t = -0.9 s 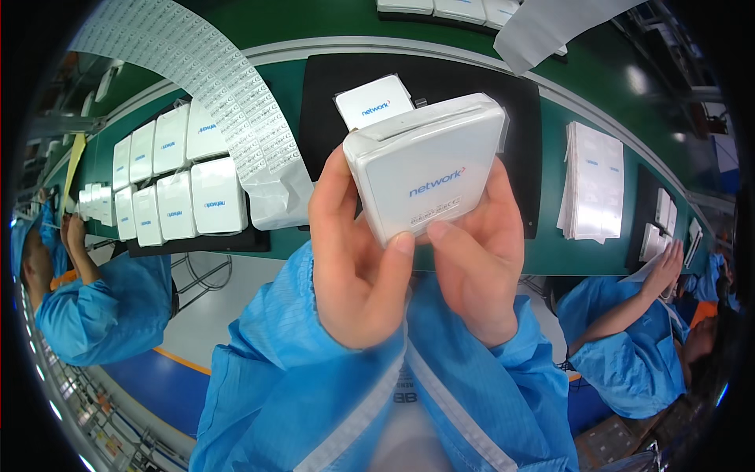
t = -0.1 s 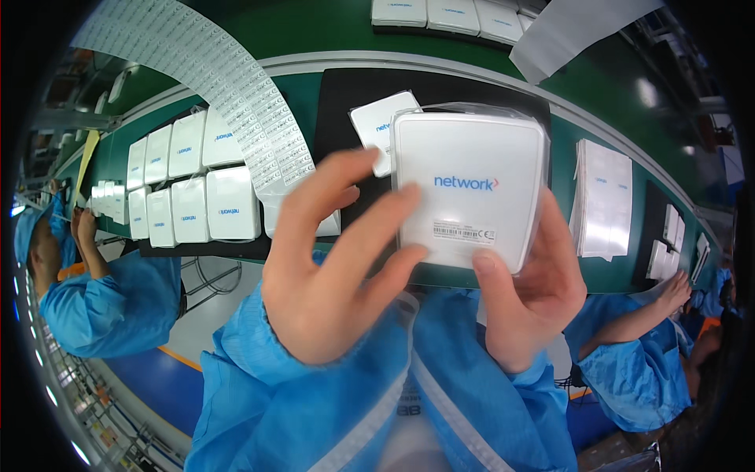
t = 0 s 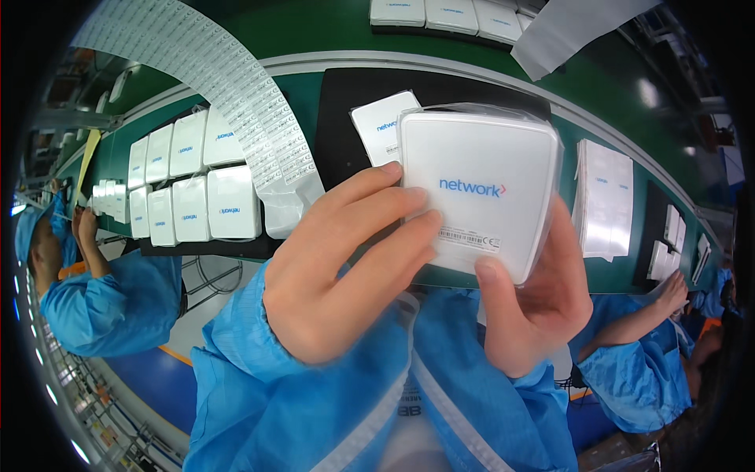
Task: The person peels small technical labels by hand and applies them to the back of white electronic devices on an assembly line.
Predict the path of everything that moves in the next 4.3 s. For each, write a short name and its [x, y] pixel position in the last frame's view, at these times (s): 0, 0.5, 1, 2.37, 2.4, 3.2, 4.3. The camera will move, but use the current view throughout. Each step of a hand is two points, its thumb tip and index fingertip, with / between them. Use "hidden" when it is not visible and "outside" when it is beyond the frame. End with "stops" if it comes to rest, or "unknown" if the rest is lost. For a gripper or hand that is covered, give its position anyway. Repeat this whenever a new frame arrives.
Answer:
white square network device: [474, 194] [492, 212] [489, 218] [480, 231] [477, 232] [468, 212] [468, 200]
left hand: [408, 253]/[422, 209] [417, 261]/[436, 232] [410, 265]/[430, 237] [409, 278]/[431, 256] [408, 277]/[431, 255] [397, 275]/[413, 250] [401, 268]/[415, 242]
right hand: [477, 260]/[544, 178] [468, 282]/[567, 212] [468, 289]/[567, 219] [447, 307]/[551, 249] [449, 307]/[550, 248] [493, 268]/[537, 188] [488, 263]/[529, 183]

